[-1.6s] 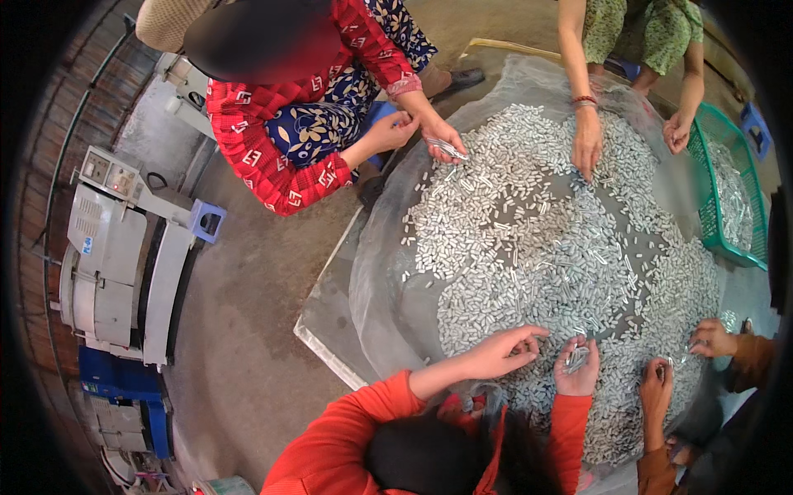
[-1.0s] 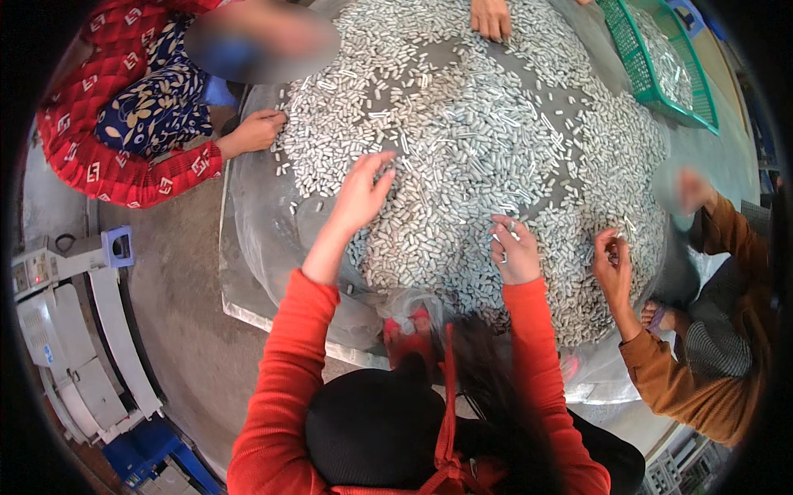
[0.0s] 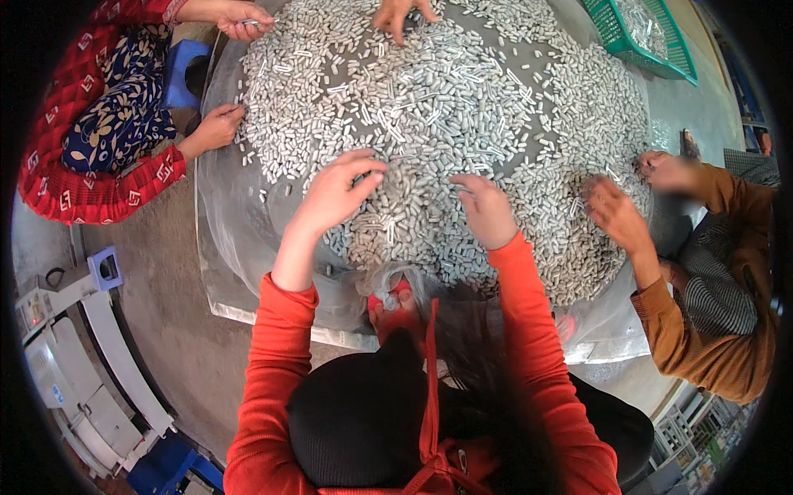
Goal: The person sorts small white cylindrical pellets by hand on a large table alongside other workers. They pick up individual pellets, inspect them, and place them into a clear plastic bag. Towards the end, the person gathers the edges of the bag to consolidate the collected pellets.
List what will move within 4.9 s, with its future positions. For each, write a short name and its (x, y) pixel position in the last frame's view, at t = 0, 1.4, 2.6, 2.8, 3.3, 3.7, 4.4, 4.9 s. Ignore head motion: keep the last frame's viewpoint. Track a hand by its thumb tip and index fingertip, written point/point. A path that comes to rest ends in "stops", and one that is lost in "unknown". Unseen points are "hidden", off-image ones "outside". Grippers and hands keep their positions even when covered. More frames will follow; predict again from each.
handful of long white pellets: hidden (442, 242) (456, 204) (458, 202) hidden hidden (429, 196) (480, 184)
left hand: (378, 178)/(382, 166) (366, 217)/(367, 207) (336, 138)/(339, 142) (362, 150)/(347, 147) (376, 154)/(387, 142) (380, 155)/(379, 148) (421, 171)/(419, 163) (410, 174)/(415, 151)
right hand: (461, 194)/(457, 184) (432, 243)/(432, 235) (465, 184)/(454, 187) (460, 169)/(454, 178) (409, 148)/(410, 151) (416, 159)/(416, 156) (452, 162)/(428, 165) (502, 160)/(484, 148)

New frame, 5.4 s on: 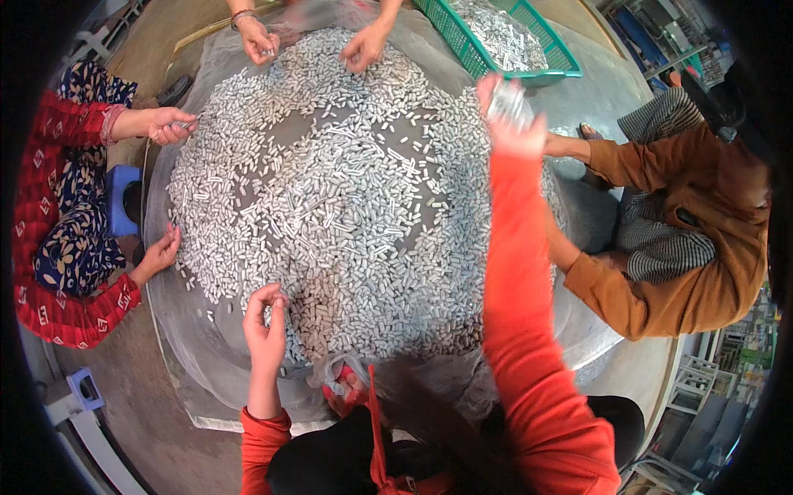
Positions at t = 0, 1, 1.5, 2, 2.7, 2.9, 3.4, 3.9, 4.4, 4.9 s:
pile of white pellets: (347, 204) (343, 222) (338, 223) (330, 236) stops
handful of long white pellets: hidden hidden hidden hidden hidden hidden (376, 258) (400, 279) (374, 297) (410, 244)
left hand: (280, 301)/(278, 287) (298, 267)/(289, 217) (338, 285)/(331, 234) (309, 304)/(311, 276) (314, 302)/(314, 295) (291, 284)/(293, 276) (292, 280)/(291, 273) (306, 275)/(301, 266) (319, 288)/(324, 277) (289, 280)/(299, 274)
right hand: (541, 116)/(510, 88) (374, 269)/(385, 226) (361, 277)/(366, 231) (369, 307)/(346, 278) (358, 298)/(354, 289) (361, 262)/(355, 251) (370, 265)/(374, 259) (382, 291)/(386, 289) (370, 302)/(378, 298) (409, 248)/(405, 236)

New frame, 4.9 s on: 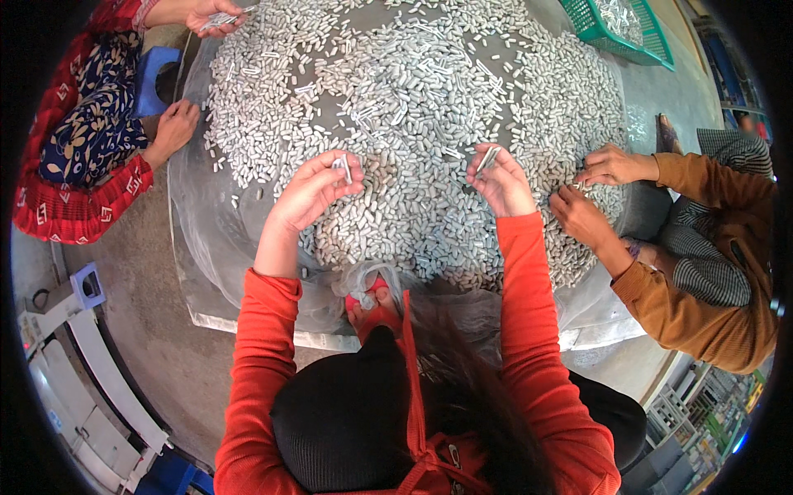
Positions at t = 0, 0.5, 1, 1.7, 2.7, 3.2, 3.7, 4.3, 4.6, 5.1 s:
handful of long white pellets: (486, 161) (457, 154) (496, 177) (475, 173) (411, 162) (448, 174) (437, 181) (424, 189) (433, 183) hidden
left hand: (343, 167)/(356, 163) (364, 129)/(349, 130) (366, 161)/(366, 159) (323, 160)/(333, 172) (344, 162)/(344, 158) (371, 179)/(383, 174) (337, 180)/(362, 162) (397, 181)/(401, 172) (436, 213)/(445, 185) (384, 211)/(394, 193)
right hand: (484, 165)/(481, 151) (448, 159)/(458, 156) (494, 177)/(493, 161) (459, 174)/(458, 171) (411, 154)/(406, 153) (444, 172)/(446, 170) (419, 187)/(419, 182) (425, 168)/(417, 166) (450, 167)/(436, 166) (632, 9)/(607, 1)

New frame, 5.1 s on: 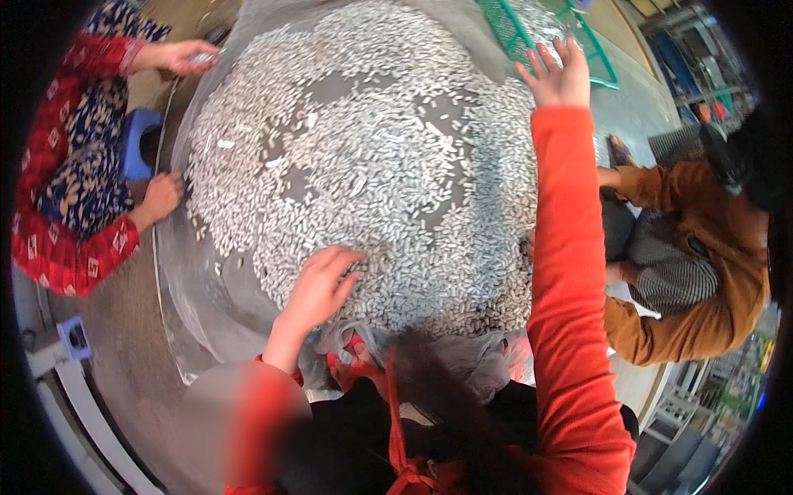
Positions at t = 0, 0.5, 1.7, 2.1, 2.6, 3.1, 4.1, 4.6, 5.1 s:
pile of white pellets: (372, 179) (367, 190) (363, 205) (378, 210) stops
handful of long white pellets: hidden hidden hidden hidden (407, 212) (389, 222) (390, 207) (369, 207) (434, 261)
left hand: (353, 275)/(361, 258) (325, 223)/(313, 171) (341, 271)/(353, 235) (336, 253)/(333, 243) (325, 248)/(324, 239) (348, 205)/(334, 209) (338, 193)/(343, 191) (348, 248)/(337, 247) (350, 273)/(350, 268)
right hand: (565, 49)/(544, 45) (414, 219)/(439, 174) (392, 269)/(375, 238) (367, 231)/(361, 222) (400, 220)/(392, 208) (384, 225)/(388, 222) (384, 209)/(386, 201) (364, 214)/(370, 208) (414, 268)/(428, 266)

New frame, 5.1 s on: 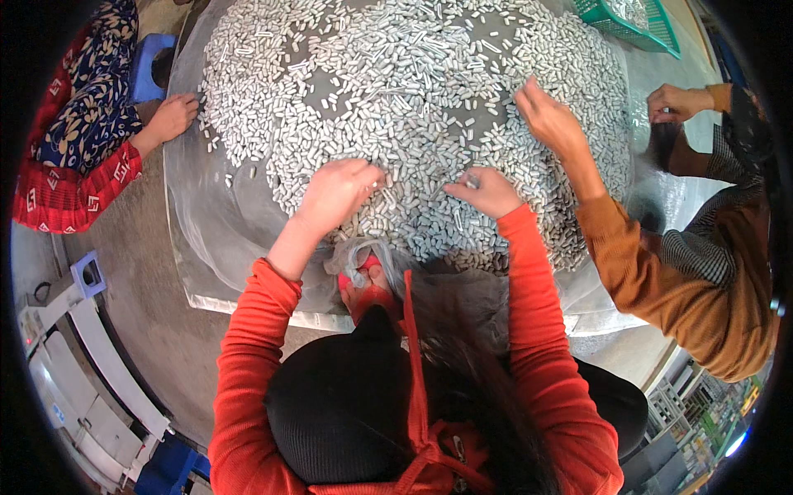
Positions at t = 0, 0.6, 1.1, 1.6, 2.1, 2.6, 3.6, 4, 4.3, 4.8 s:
pile of white pellets: (409, 118) (409, 118) (409, 118) (409, 118) (409, 118) (409, 118) (409, 118) (402, 94) (410, 94) (413, 100)
handful of long white pellets: (468, 183) (481, 151) (471, 145) (463, 219) (463, 186) (464, 170) (541, 21) hidden hidden hidden
left hand: (372, 186)/(373, 180) (378, 192)/(382, 180) (381, 188)/(379, 182) (390, 195)/(385, 187) (406, 225)/(404, 215) (411, 204)/(406, 195) (375, 194)/(380, 181) (362, 127)/(349, 66) (392, 127)/(400, 76) (376, 175)/(391, 133)
right hand: (446, 187)/(461, 188) (475, 154)/(472, 152) (453, 155)/(459, 151) (458, 224)/(468, 211) (455, 190)/(448, 188) (478, 144)/(442, 147) (562, 5)/outside (438, 135)/(465, 93) (423, 132)/(446, 93) (421, 183)/(408, 138)

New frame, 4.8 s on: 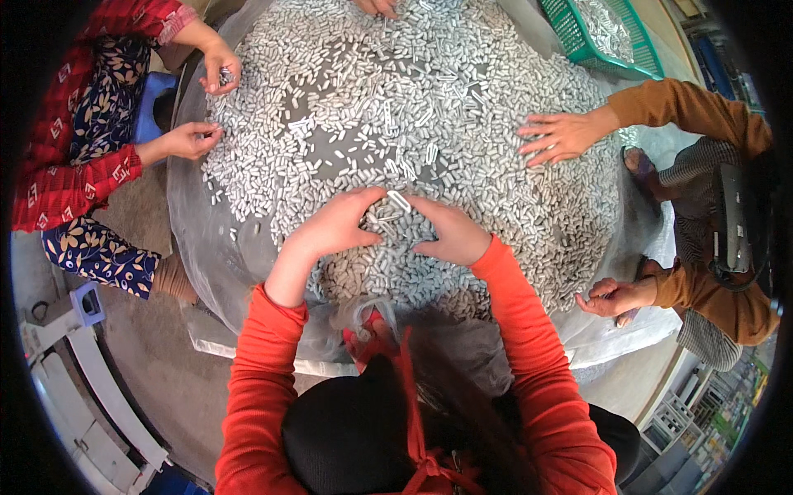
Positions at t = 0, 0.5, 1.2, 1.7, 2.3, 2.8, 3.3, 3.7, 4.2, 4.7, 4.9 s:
handful of long white pellets: hidden hidden hidden hidden (415, 157) (383, 183) (405, 157) (411, 176) (412, 182) (412, 188) (399, 199)
small bunch of white pellets: hidden hidden hidden (339, 173) (330, 169) (326, 157) (342, 180) (347, 185) (338, 192) (327, 200) (347, 217)
left hand: (376, 237)/(389, 196) (337, 186)/(337, 181) (356, 168)/(360, 160) (332, 162)/(340, 169) (343, 170)/(339, 169) (330, 157)/(336, 150) (355, 186)/(338, 180) (352, 195)/(343, 189) (322, 172)/(325, 181) (336, 211)/(347, 208) (360, 223)/(359, 214)
right hand: (419, 243)/(406, 200) (402, 216)/(394, 206) (410, 157)/(408, 161) (379, 180)/(386, 173) (398, 160)/(404, 152) (379, 192)/(377, 187) (386, 160)/(388, 158) (405, 157)/(394, 151) (387, 197)/(397, 191) (405, 185)/(400, 171) (393, 211)/(387, 199)

